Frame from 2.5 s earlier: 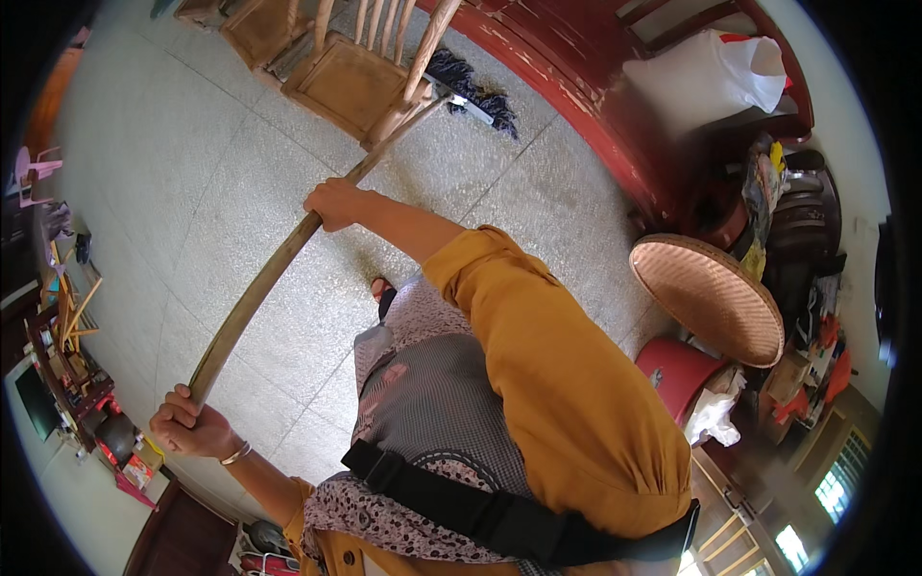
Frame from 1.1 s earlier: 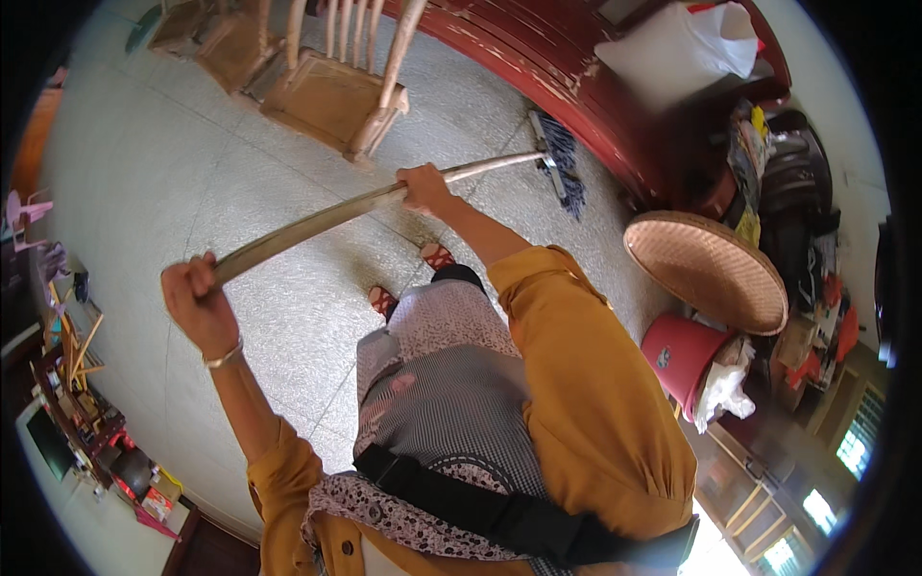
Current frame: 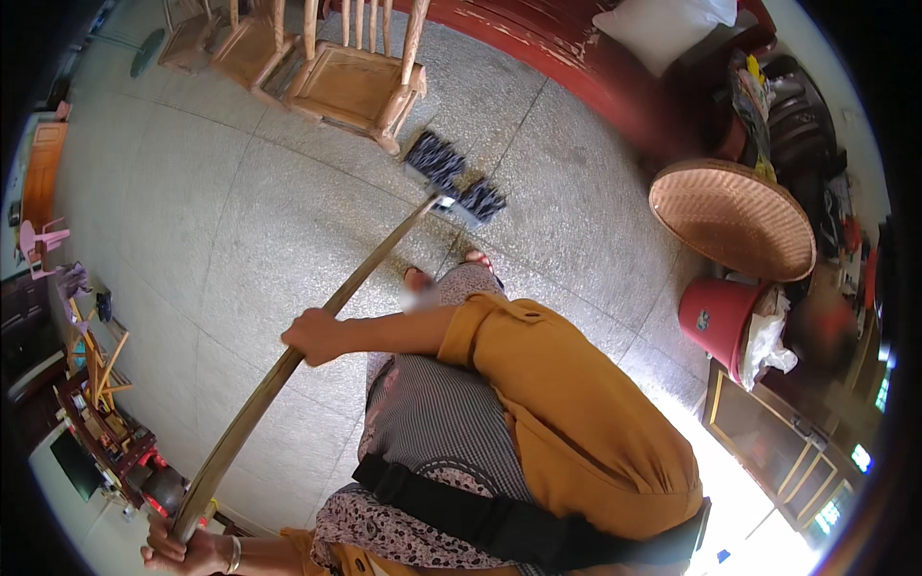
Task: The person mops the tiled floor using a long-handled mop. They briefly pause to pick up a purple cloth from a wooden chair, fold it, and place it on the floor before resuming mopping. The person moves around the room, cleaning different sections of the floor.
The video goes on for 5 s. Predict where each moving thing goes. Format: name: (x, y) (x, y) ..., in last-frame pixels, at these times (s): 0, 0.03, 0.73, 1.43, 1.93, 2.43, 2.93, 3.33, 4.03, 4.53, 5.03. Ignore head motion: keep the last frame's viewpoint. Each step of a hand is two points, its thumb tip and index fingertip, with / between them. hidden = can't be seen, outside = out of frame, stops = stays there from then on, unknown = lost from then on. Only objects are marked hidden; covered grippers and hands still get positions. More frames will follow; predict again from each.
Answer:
long wooden-handled mop: (353, 284) (351, 286) (461, 275) (458, 337) (277, 358) (329, 385) (502, 399) (463, 404) (230, 366) (324, 400) (487, 458)
left hand: (145, 551)/(157, 547) (144, 560)/(157, 557) (212, 381)/(226, 383) (293, 351)/(311, 356) (135, 539)/(138, 531) (135, 535)/(135, 526) (410, 411)/(419, 414) (352, 411)/(362, 416) (76, 503)/(70, 484) (103, 469)/(98, 450) (435, 466)/(431, 471)
right hand: (311, 349)/(303, 343) (305, 357)/(298, 352) (456, 268)/(454, 257) (473, 313)/(480, 311) (247, 388)/(240, 380) (283, 410)/(281, 406) (517, 376)/(518, 376) (482, 377)/(484, 375) (192, 398)/(189, 389) (278, 401)/(277, 395) (505, 434)/(509, 432)

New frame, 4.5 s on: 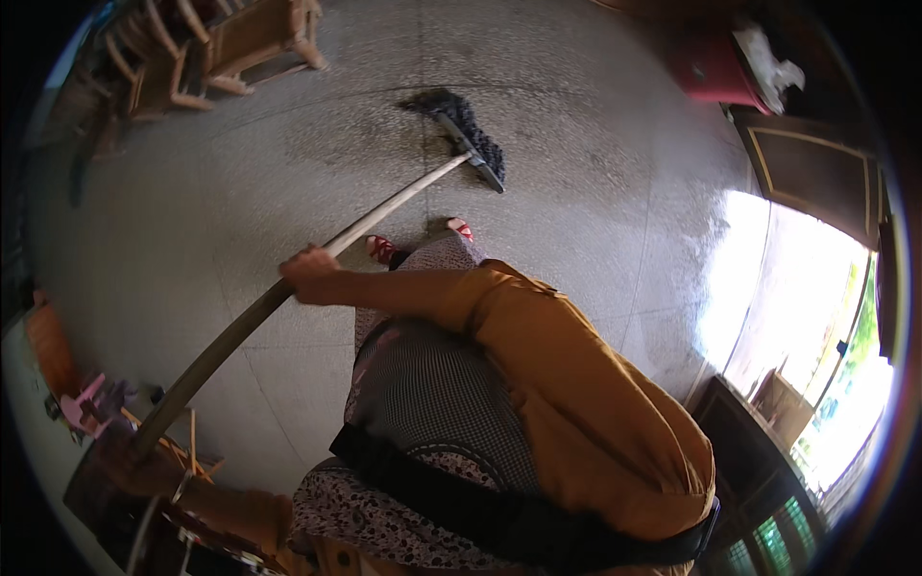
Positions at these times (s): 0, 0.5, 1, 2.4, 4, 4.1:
long wooden-handled mop: (343, 240) (578, 240) (499, 228) (122, 435) (132, 360) (130, 352)
left hand: (106, 457)/(98, 437) (509, 220)/(510, 238) (319, 217)/(348, 215) (128, 537)/(130, 525) (125, 543)/(125, 529) (115, 536)/(118, 521)
right hand: (299, 288)/(296, 282) (585, 231)/(587, 226) (512, 217)/(514, 206) unknown

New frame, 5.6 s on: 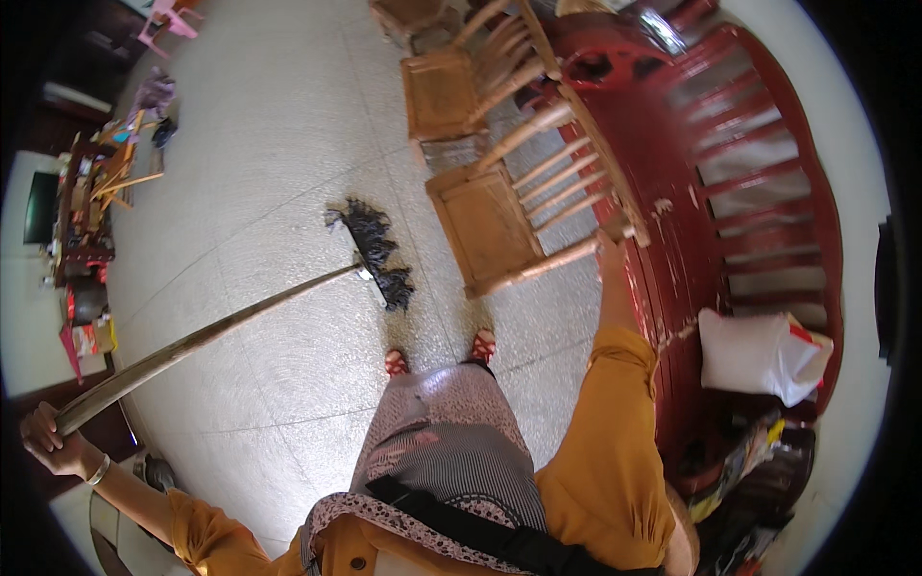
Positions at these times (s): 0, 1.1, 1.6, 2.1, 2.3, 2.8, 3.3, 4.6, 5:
long wooden-handled mop: (230, 321) (216, 323) (245, 335) (289, 351) (288, 343) (283, 373) (221, 424) (481, 375) (415, 394)
wooden slat-back chair: (511, 213) (465, 358) (600, 478) (630, 455) (634, 454) (618, 453) stops
right hand: (596, 231)/(615, 232) (542, 331)/(551, 320) (654, 462)/(665, 455) (670, 464)/(671, 463) (673, 462)/(675, 464) (634, 423)/(648, 427) (323, 416)/(314, 386) (525, 339)/(528, 323) (458, 357)/(456, 354)

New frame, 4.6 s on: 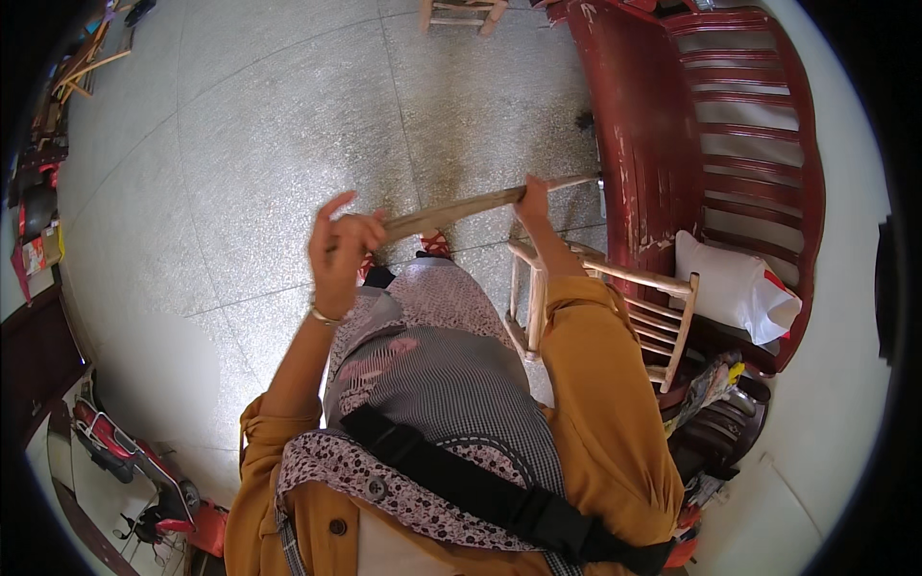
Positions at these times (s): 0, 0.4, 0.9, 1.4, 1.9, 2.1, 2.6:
long wooden-handled mop: (490, 200) (411, 212) (222, 306) (243, 261) (419, 83) (474, 79) (356, 137)
left hand: (357, 227)/(354, 195) (226, 289)/(219, 265) (147, 563)/(133, 549) (129, 535)/(122, 524) (208, 132)/(217, 111) (339, 80)/(340, 66) (197, 243)/(201, 236)
right hand: (521, 194)/(528, 177) (449, 198)/(447, 194) (218, 365)/(216, 358) (230, 335)/(226, 326) (440, 105)/(436, 96) (503, 92)/(502, 84) (380, 139)/(382, 136)

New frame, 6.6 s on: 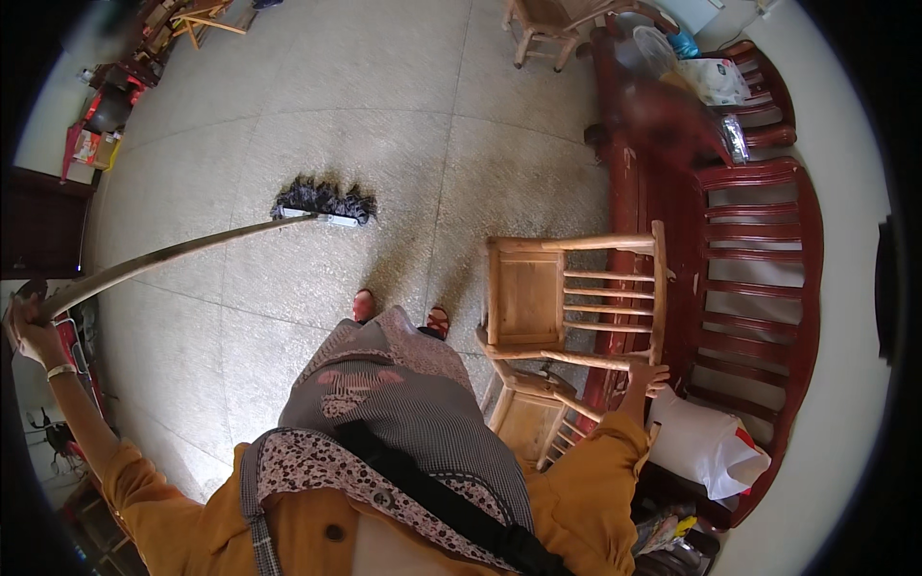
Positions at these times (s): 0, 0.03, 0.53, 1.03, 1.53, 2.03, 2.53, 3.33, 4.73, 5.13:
long wooden-handled mop: (187, 246) (181, 251) (176, 237) (218, 257) (333, 157) (475, 138) (322, 185) (262, 191) (276, 134) (244, 146)
left hand: (35, 312)/(30, 300) (34, 313)/(29, 300) (34, 318)/(22, 316) (62, 377)/(59, 375) (105, 242)/(107, 237) (339, 113)/(351, 100) (150, 260)/(147, 247) (101, 364)/(109, 362) (88, 254)/(91, 249) (78, 268)/(84, 268)
right hand: (641, 361)/(667, 363) (638, 355)/(666, 358) (263, 276)/(256, 228) (206, 325)/(209, 318) (302, 214)/(301, 209) (502, 170)/(503, 162) (352, 204)/(353, 198) (256, 245)/(254, 242) (259, 185)/(259, 188) (230, 206)/(227, 205)

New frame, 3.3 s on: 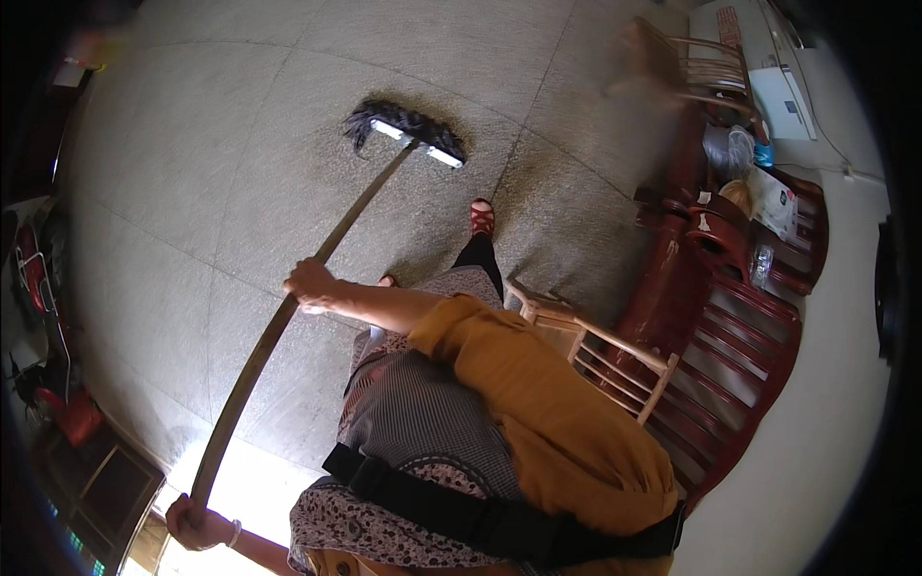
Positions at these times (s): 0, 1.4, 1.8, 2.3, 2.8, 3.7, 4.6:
long wooden-handled mop: (327, 249) (352, 165) (300, 167) (424, 36) outside (370, 54) outside
left hand: (182, 515)/(183, 502) (123, 431)/(117, 409) (121, 457)/(121, 442) (215, 95)/(225, 85) outside (229, 172)/(202, 195) outside
right hand: (304, 296)/(300, 291) (314, 222)/(313, 224) (273, 250)/(268, 245) (426, 68)/(424, 60) (500, 17)/(500, 13) (372, 134)/(361, 129) outside

